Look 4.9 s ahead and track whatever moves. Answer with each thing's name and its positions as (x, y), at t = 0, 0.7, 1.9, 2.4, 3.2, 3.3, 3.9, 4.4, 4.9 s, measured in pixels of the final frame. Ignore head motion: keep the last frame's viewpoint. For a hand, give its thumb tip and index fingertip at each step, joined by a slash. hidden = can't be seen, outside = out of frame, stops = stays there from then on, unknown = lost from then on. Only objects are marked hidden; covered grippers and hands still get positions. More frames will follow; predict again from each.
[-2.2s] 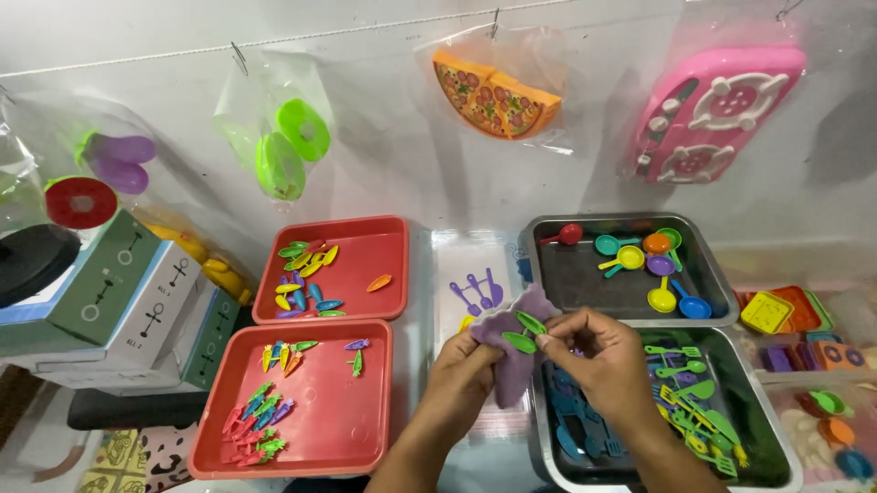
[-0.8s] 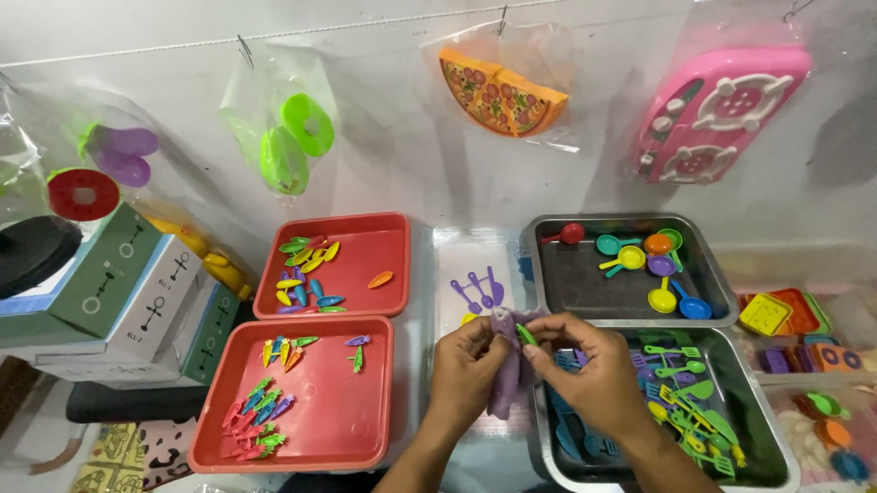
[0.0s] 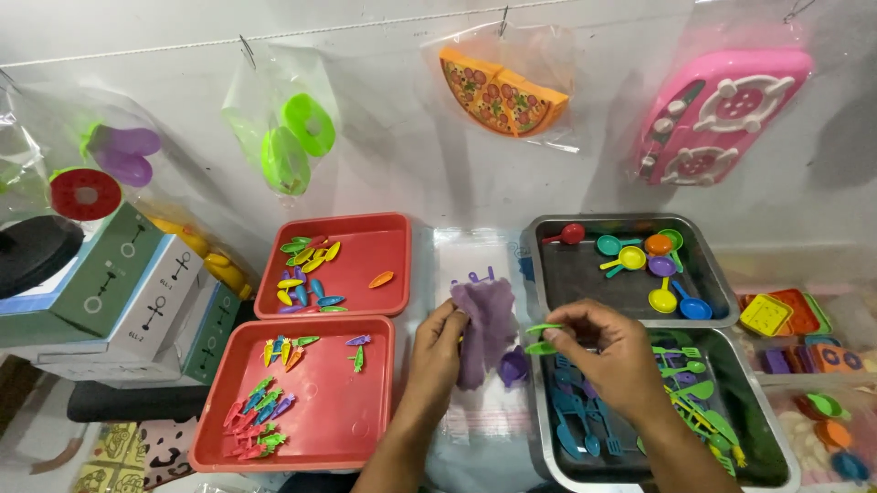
purple cleaning cloth: (482, 329) (511, 372) (444, 330) (558, 375) (575, 329) (575, 324) (587, 320) (592, 311) (521, 354)
green toy vegetable pair: (543, 340) (534, 371) (496, 347) stops
yellow toy vegetable pair: (277, 352) (277, 352) (277, 352) (277, 352) (275, 337) (278, 333) (263, 330) (510, 324) (499, 347)
left hand: (466, 317)/(488, 317) (516, 357)/(511, 352) (430, 308)/(438, 308) (484, 395)/(495, 361) (261, 350)/(265, 330) (281, 349)/(267, 336) (243, 334)/(251, 329) (505, 341)/(505, 328) (512, 355)/(513, 343)
right hand: (550, 340)/(546, 325) (541, 360)/(531, 339) (505, 349)/(523, 278) (598, 352)/(589, 333) (608, 326)/(596, 320) (603, 326)/(593, 319) (619, 319)/(607, 311) (610, 325)/(605, 305) (560, 379)/(528, 362)

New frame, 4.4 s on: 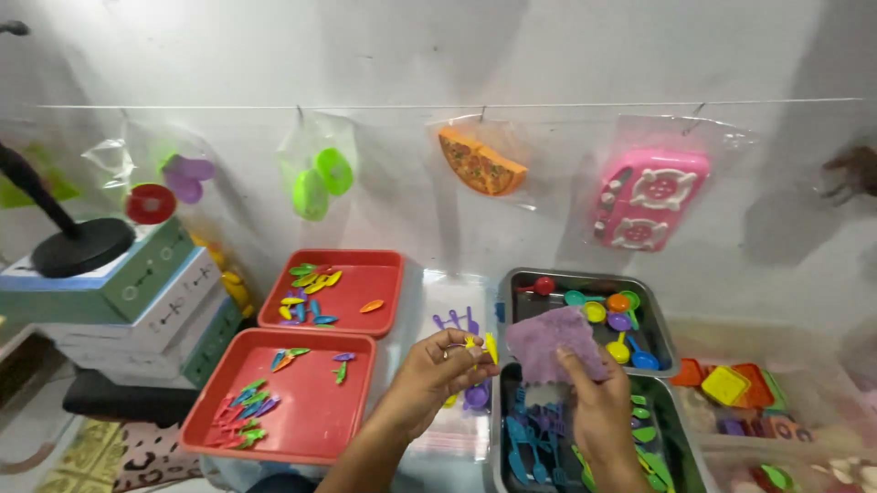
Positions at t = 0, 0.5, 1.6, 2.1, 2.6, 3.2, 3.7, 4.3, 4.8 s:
purple cleaning cloth: (552, 344) (480, 365) (487, 388) (494, 382) (499, 383) (513, 388) (535, 362) (497, 382) (495, 378)
yellow toy vegetable pair: (481, 345) (469, 367) hidden (483, 379) (484, 381) (485, 383) (468, 346) (502, 361) (502, 367)
left hand: (473, 354)/(476, 345) (481, 373)/(483, 364) (466, 388)/(490, 380) (475, 399)/(495, 375) (478, 395)/(499, 384) (482, 399)/(499, 381) (452, 351)/(462, 341) (479, 382)/(496, 369) (472, 381)/(495, 369)
right hand: (565, 356)/(563, 340) (513, 386)/(493, 381) (503, 394)/(501, 380) (511, 394)/(507, 373) (506, 382)/(511, 371) (524, 389)/(522, 372) (552, 371)/(551, 358) (509, 392)/(514, 364) (501, 393)/(509, 366)

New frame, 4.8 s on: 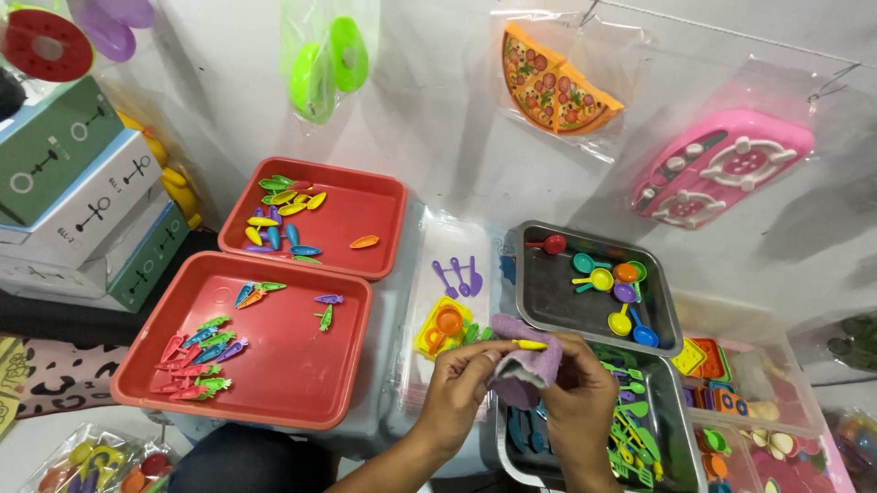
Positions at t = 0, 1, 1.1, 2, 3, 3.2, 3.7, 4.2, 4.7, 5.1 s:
purple cleaning cloth: (523, 359) (639, 317) (640, 317) (651, 319) (510, 242) stops
green toy vegetable pair: (477, 333) (477, 333) (477, 333) (477, 333) (477, 333) (477, 333) (477, 333) (474, 337) (455, 277) (442, 303)
yellow toy vegetable pair: (529, 345) hidden hidden (472, 295) stops
orange toy pan: (449, 322) (449, 322) (449, 322) (449, 322) (449, 322) (451, 315) (434, 282) (423, 270) stops
purple toy pot: (481, 357) (481, 357) (481, 357) (481, 357) (475, 354) (470, 347) (449, 307) (442, 301) stops
left hand: (493, 359)/(521, 347) (456, 330)/(461, 322) (455, 330)/(461, 318) (456, 310)/(437, 292) (422, 337)/(423, 319) (413, 341)/(418, 322) (412, 323)/(412, 306) (405, 329)/(413, 306) (405, 325)/(412, 301) (410, 317)/(416, 300)
right hand: (521, 373)/(536, 344) (655, 326)/(659, 312) (658, 323)/(658, 312) (676, 319)/(679, 317) (484, 370)/(456, 318) (480, 347)/(458, 313) (458, 309)/(445, 285) (477, 352)/(469, 325) (463, 288)/(463, 248) (468, 286)/(461, 278)

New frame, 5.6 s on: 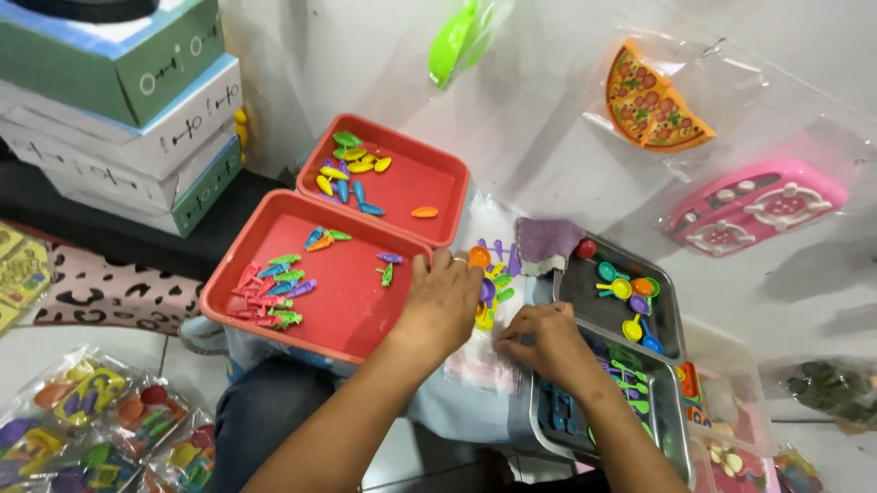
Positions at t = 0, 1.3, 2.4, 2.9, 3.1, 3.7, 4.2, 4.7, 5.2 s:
yellow toy stove: (485, 307) (485, 307) (485, 307) (485, 307) (485, 307) (485, 307) (494, 282) (521, 266) (518, 268)
clear plastic bag: (482, 349) (523, 318) (508, 319) (560, 326) (575, 341) (467, 301) (462, 290) (473, 296) (472, 318)
left hand: (459, 303)/(469, 280) (509, 309)/(516, 294) (437, 225)/(515, 226) (552, 320)/(555, 311) (570, 343)/(570, 335) (491, 256)/(491, 251) (479, 267)/(482, 259) stops
right hand: (502, 349)/(501, 344) (493, 313)/(499, 298) (524, 333)/(557, 342) (571, 350)/(567, 305) (580, 351)/(622, 304) (531, 362)/(514, 318) (504, 314)/(508, 241) (525, 300)/(520, 225) (512, 308)/(538, 217)

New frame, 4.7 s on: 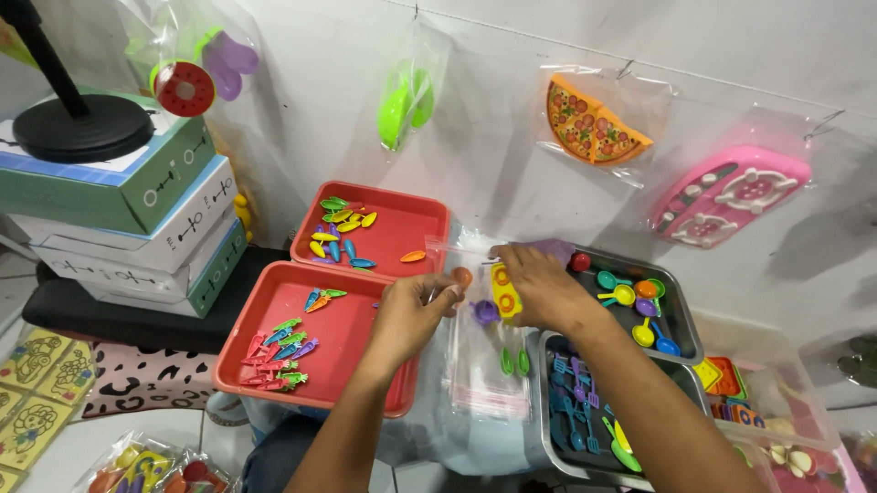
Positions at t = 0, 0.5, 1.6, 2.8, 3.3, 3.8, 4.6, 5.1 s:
yellow toy stove: (506, 292) (498, 294) (522, 301) (527, 304) (546, 322) (583, 351) (594, 315) (576, 323)
clear plastic bag: (456, 329) (459, 350) (487, 381) (498, 394) (505, 406) (513, 392) (538, 366) (536, 379)
left hand: (457, 294)/(463, 290) (460, 300)/(462, 294) (507, 318)/(509, 312) (516, 318)/(512, 311) (532, 344)/(529, 335) (536, 364)/(541, 358) (543, 359)/(550, 355) (544, 360)/(549, 361)
right hand: (517, 322)/(498, 253) (501, 333)/(506, 244) (492, 340)/(588, 275) unknown

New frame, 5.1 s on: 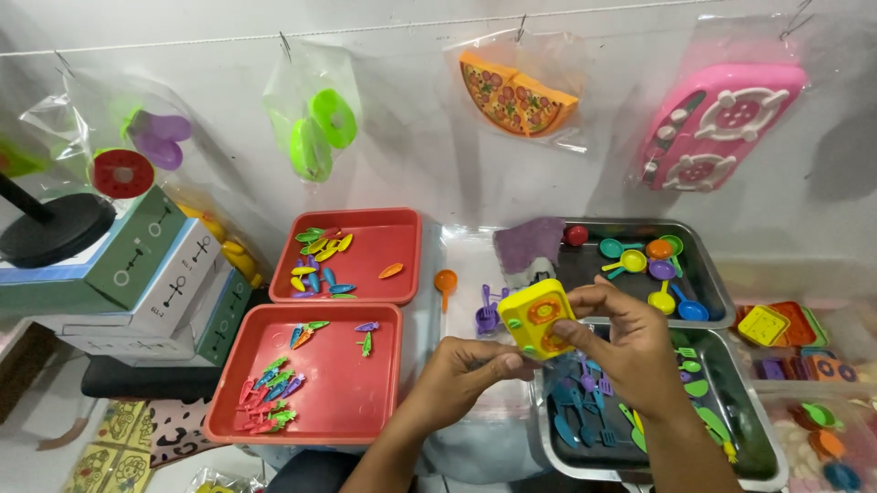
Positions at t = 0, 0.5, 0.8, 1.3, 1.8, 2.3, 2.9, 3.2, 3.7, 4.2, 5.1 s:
yellow toy stove: (539, 319) (542, 324) (538, 327) (538, 328) (537, 328) (537, 330) (538, 331) (535, 343) (538, 345) (536, 340) (535, 351)
left hand: (517, 363)/(529, 361) (512, 357)/(527, 353) (514, 355)/(527, 360) (504, 341)/(521, 349) (502, 335)/(514, 358) (492, 329)/(514, 345) (498, 333)/(517, 348) (505, 342)/(522, 345) (519, 377)/(529, 351) (509, 362)/(525, 344) (519, 360)/(536, 345)
right hand: (558, 332)/(563, 314) (560, 334)/(565, 300) (553, 335)/(559, 307) (556, 328)/(560, 311) (553, 329)/(558, 315) (557, 334)/(561, 312) (556, 333)/(556, 308) (550, 344)/(546, 317) (553, 348)/(547, 324) (552, 345)/(550, 327) (545, 350)/(542, 335)

